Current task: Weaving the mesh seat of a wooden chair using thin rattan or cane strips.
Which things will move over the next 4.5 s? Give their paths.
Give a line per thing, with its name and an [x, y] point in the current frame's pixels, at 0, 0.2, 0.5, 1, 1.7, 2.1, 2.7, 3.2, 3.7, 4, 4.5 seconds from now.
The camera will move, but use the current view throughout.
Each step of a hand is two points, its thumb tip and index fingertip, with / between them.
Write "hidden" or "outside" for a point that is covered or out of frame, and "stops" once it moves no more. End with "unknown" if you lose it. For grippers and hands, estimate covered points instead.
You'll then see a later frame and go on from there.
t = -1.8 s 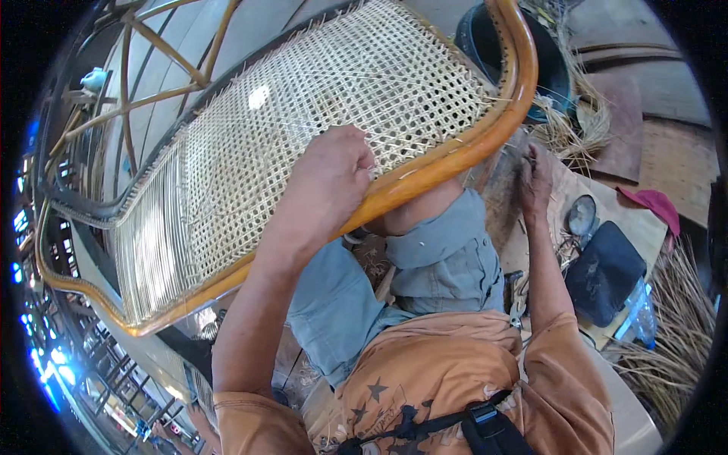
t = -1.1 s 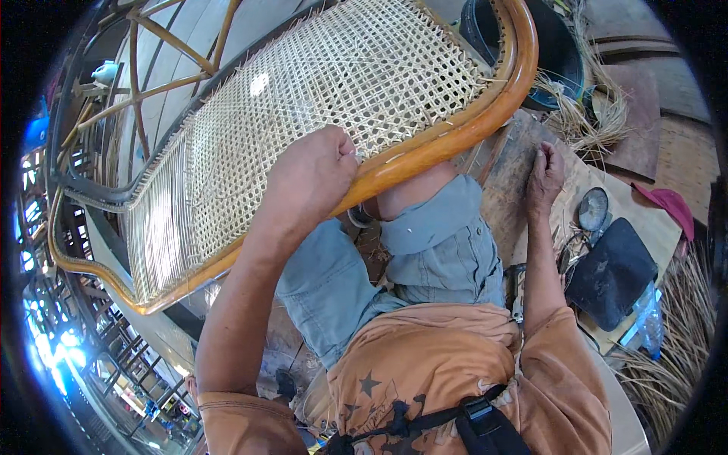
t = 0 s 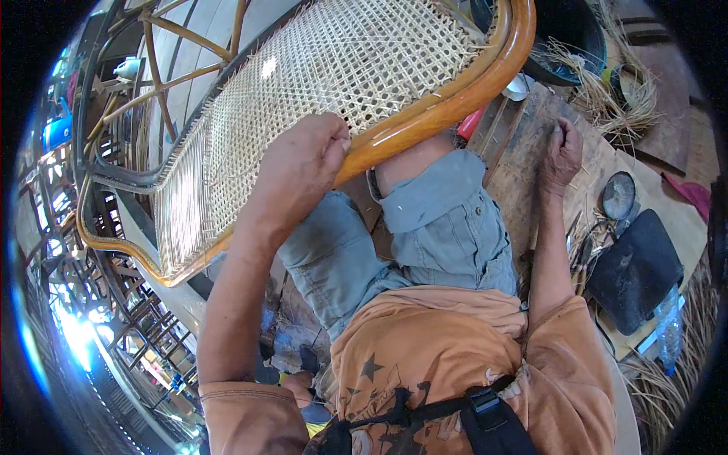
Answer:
wooden chair with woven cane seat: [284, 111] [285, 111] [285, 116] [279, 120] [306, 138] [319, 138] [312, 137] [289, 113] [276, 118] [277, 132] [294, 128]
left hand: [343, 142]/[337, 138] [336, 140]/[337, 132] [345, 140]/[347, 133] [357, 200]/[346, 152] [358, 216]/[353, 170] [353, 236]/[341, 214] [358, 232]/[347, 205] [355, 194]/[332, 156] [343, 202]/[311, 167] [326, 186]/[306, 153] [354, 160]/[339, 109]
right hand: [560, 128]/[560, 118] [559, 129]/[560, 118] [559, 128]/[561, 119] [561, 128]/[561, 119] [474, 98]/[472, 89] [450, 73]/[448, 67] [428, 76]/[426, 70] [508, 121]/[510, 115] [561, 153]/[567, 145] [567, 194]/[571, 193] [386, 175]/[385, 166]

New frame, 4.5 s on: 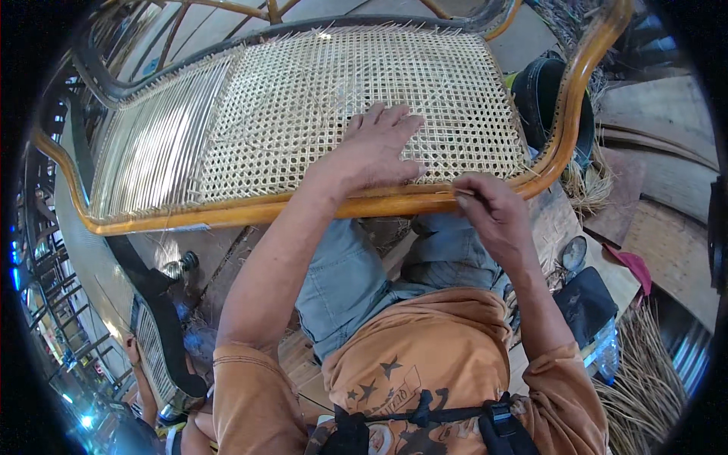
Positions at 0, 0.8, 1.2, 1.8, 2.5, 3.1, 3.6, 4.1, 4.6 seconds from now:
dark-handled hammer: [498, 300] [498, 300] [498, 300] [498, 300] [498, 300] [498, 300] [498, 300] [514, 298] [513, 263]
short rattan peg: [457, 191] [425, 177] hidden hidden hidden hidden hidden hidden hidden
left hand: [415, 169]/[414, 118] [415, 167]/[418, 117] [408, 150]/[409, 110] [359, 172]/[356, 151] [358, 168]/[355, 146] [430, 232]/[434, 203] [420, 222]/[413, 180] [426, 276]/[426, 237] [422, 258]/[422, 242]
right hand: [465, 192]/[464, 185] [433, 188]/[434, 181] [433, 181]/[427, 168] [439, 176]/[432, 167] [431, 178]/[421, 164] [507, 246]/[506, 239] [550, 278]/[549, 275] [513, 297]/[514, 295] [502, 290]/[497, 267]

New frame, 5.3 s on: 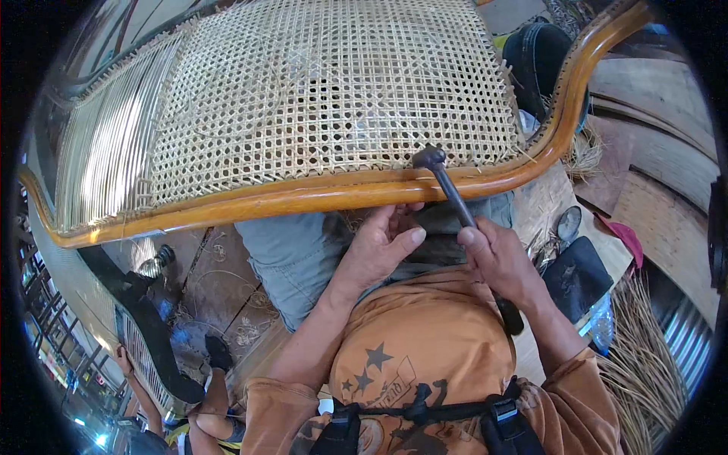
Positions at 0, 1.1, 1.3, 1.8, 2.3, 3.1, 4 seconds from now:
dark-handled hammer: [466, 224] [491, 260] stops
left hand: [420, 234]/[416, 197] [428, 194]/[413, 171] [462, 251]/[444, 248] [411, 220]/[401, 218] [414, 225]/[404, 216] [412, 225]/[404, 217] [426, 206]/[416, 158]
right hand: [475, 226]/[476, 240] [515, 259]/[517, 254] [516, 242]/[518, 240] [511, 188]/[511, 182] [432, 152]/[437, 144] [448, 143]/[449, 125] [550, 213]/[548, 208]

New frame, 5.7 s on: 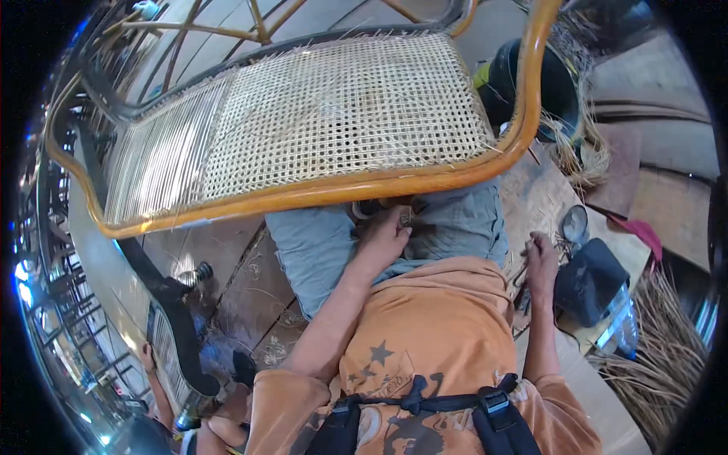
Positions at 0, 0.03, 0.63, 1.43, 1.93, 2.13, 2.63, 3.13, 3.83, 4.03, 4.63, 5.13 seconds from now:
wooden chair with woven cane seat: [296, 117] [296, 117] [296, 117] [296, 117] [296, 117] [292, 116] [271, 131] [285, 131] [253, 134] [258, 138] [244, 148] [244, 148]
left hand: [406, 231]/[402, 213] [407, 232]/[403, 214] [410, 228]/[406, 219] [412, 232]/[408, 220] [410, 208]/[415, 200] [396, 185]/[409, 177] [386, 200]/[387, 190] [330, 223]/[334, 221] [183, 188]/[176, 172] [181, 184]/[180, 179] [145, 163]/[150, 166] [443, 131]/[444, 131]
right hand: [526, 242]/[526, 238] [527, 231]/[526, 226] [421, 157]/[426, 152] [421, 162]/[418, 153] [510, 254]/[511, 251] [498, 280]/[501, 279] [559, 171]/[561, 165] [513, 148]/[507, 140] [510, 187]/[508, 180] [525, 183]/[522, 179] [520, 156]/[517, 155] [444, 124]/[432, 125]

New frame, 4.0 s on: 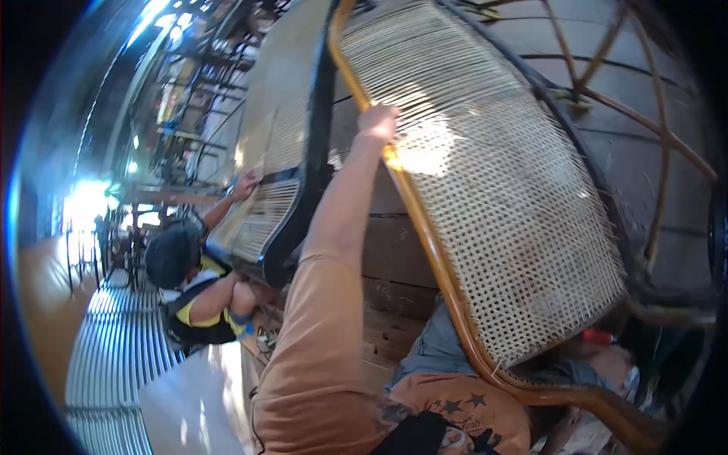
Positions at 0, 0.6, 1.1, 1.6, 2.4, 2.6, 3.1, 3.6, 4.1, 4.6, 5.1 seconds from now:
wooden chair with woven cane seat: [483, 171] [469, 195] stops
thin cane strip: hidden hidden [616, 332] [567, 328] [487, 280] [488, 281] [505, 277] [493, 282] [523, 302] [487, 285] [477, 280]
left hand: [391, 121]/[393, 115] [376, 90]/[379, 94] [582, 336]/[584, 332] [480, 287]/[474, 281] [409, 247]/[401, 244] [414, 253]/[410, 249] [461, 248]/[462, 244] [440, 264]/[441, 262] [506, 294]/[508, 285] [421, 253]/[412, 249] [402, 249]/[399, 247]
right hand: [575, 405]/[579, 398] [591, 397]/[593, 391] [592, 318]/[587, 305] [546, 310]/[539, 310] [552, 305]/[549, 302] [555, 302]/[563, 293] [555, 301]/[557, 294] [544, 307]/[543, 299] [551, 305]/[547, 295] [551, 305]/[550, 309] [546, 307]/[545, 313]

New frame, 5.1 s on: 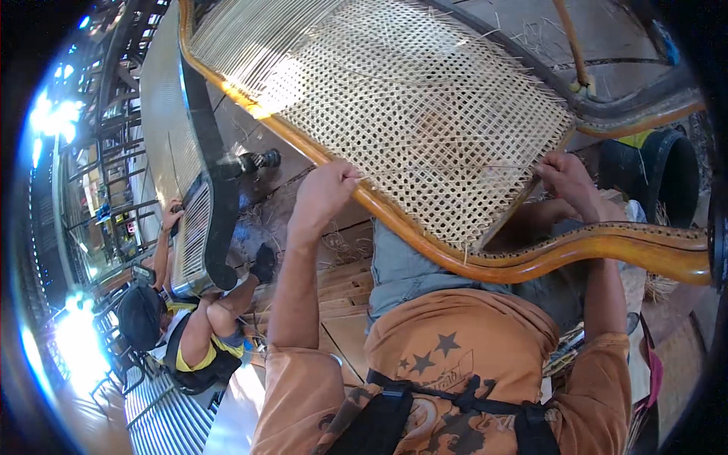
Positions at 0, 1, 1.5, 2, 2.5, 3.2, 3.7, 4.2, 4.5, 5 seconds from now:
thin cane strip: [449, 172] hidden hidden hidden [533, 293] hidden hidden hidden hidden hidden
curved pale cane strip: hidden hidden hidden hidden hidden hidden hidden hidden [614, 385] [585, 392]
left hand: [353, 177]/[349, 178] [460, 168]/[462, 169] [510, 332]/[520, 323] [512, 314]/[515, 307] [515, 291]/[519, 286] [579, 318]/[600, 298] [530, 306]/[537, 293] [521, 304]/[530, 294] [519, 298]/[531, 290] [535, 363]/[554, 347]
right hand: [537, 170]/[538, 177] [663, 201]/[660, 193] [538, 355]/[542, 344] [527, 324]/[529, 316] [567, 326]/[571, 309] unknown

